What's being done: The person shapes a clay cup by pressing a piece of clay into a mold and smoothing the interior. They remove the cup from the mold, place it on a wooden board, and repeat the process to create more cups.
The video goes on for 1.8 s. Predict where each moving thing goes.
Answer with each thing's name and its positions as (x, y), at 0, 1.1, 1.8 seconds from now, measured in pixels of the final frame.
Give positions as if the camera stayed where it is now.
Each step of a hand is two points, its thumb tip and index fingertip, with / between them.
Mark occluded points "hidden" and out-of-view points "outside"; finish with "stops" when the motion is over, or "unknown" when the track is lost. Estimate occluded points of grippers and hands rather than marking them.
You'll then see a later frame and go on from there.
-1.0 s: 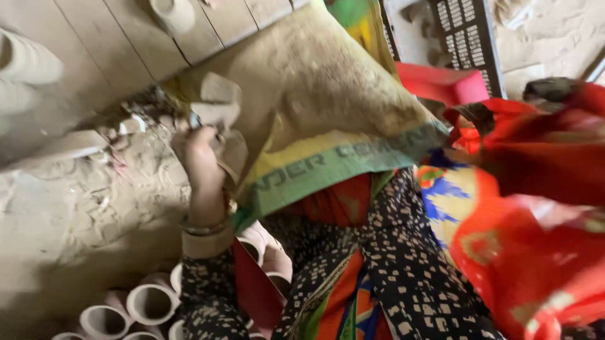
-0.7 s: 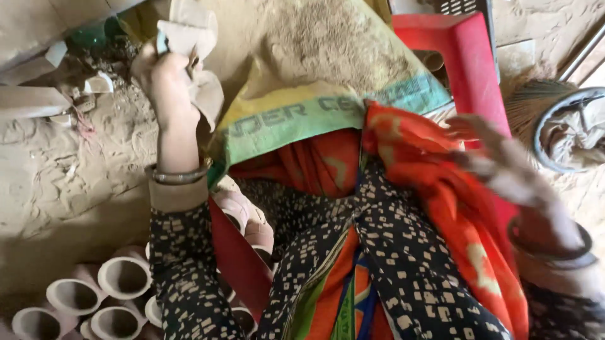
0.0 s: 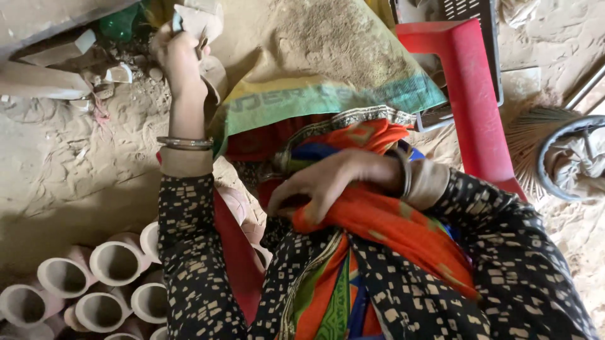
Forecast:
right hand: (312, 226)/(269, 215) (359, 190)/(377, 180) (314, 186)/(312, 180)

